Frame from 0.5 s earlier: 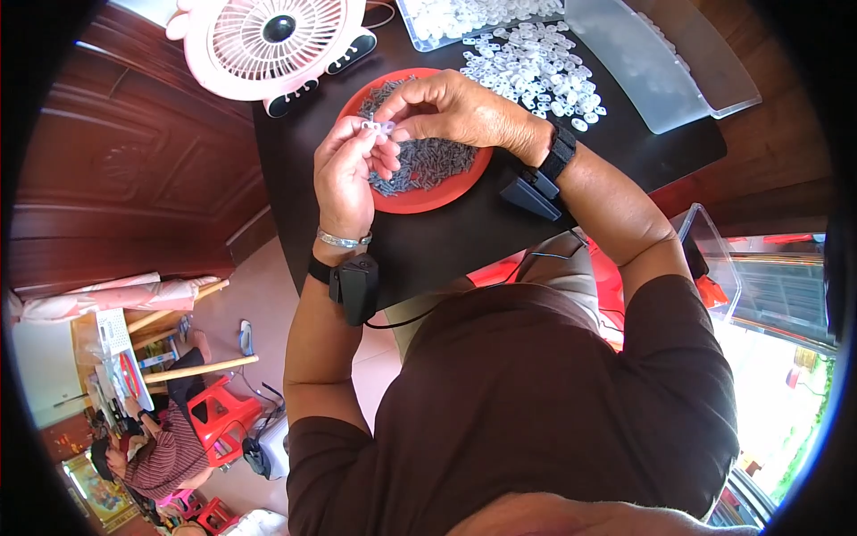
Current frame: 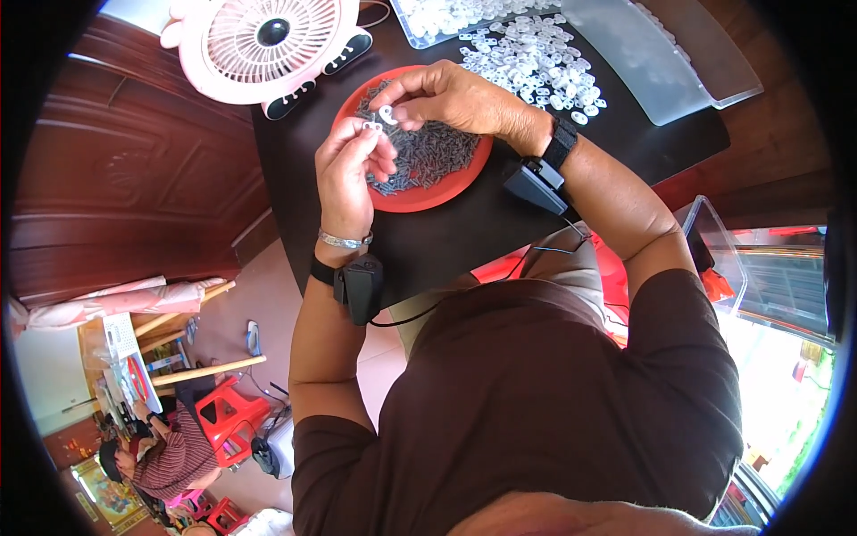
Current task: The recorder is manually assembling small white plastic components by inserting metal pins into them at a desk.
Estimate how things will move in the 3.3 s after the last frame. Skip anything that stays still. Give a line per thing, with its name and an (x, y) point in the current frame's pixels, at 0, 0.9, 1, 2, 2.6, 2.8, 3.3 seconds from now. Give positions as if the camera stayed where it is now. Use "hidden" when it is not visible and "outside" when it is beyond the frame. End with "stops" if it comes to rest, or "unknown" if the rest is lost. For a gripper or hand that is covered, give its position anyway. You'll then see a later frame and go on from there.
small white plastic piece with metal pin: (372, 126) (384, 132) (384, 134) hidden (383, 135) stops

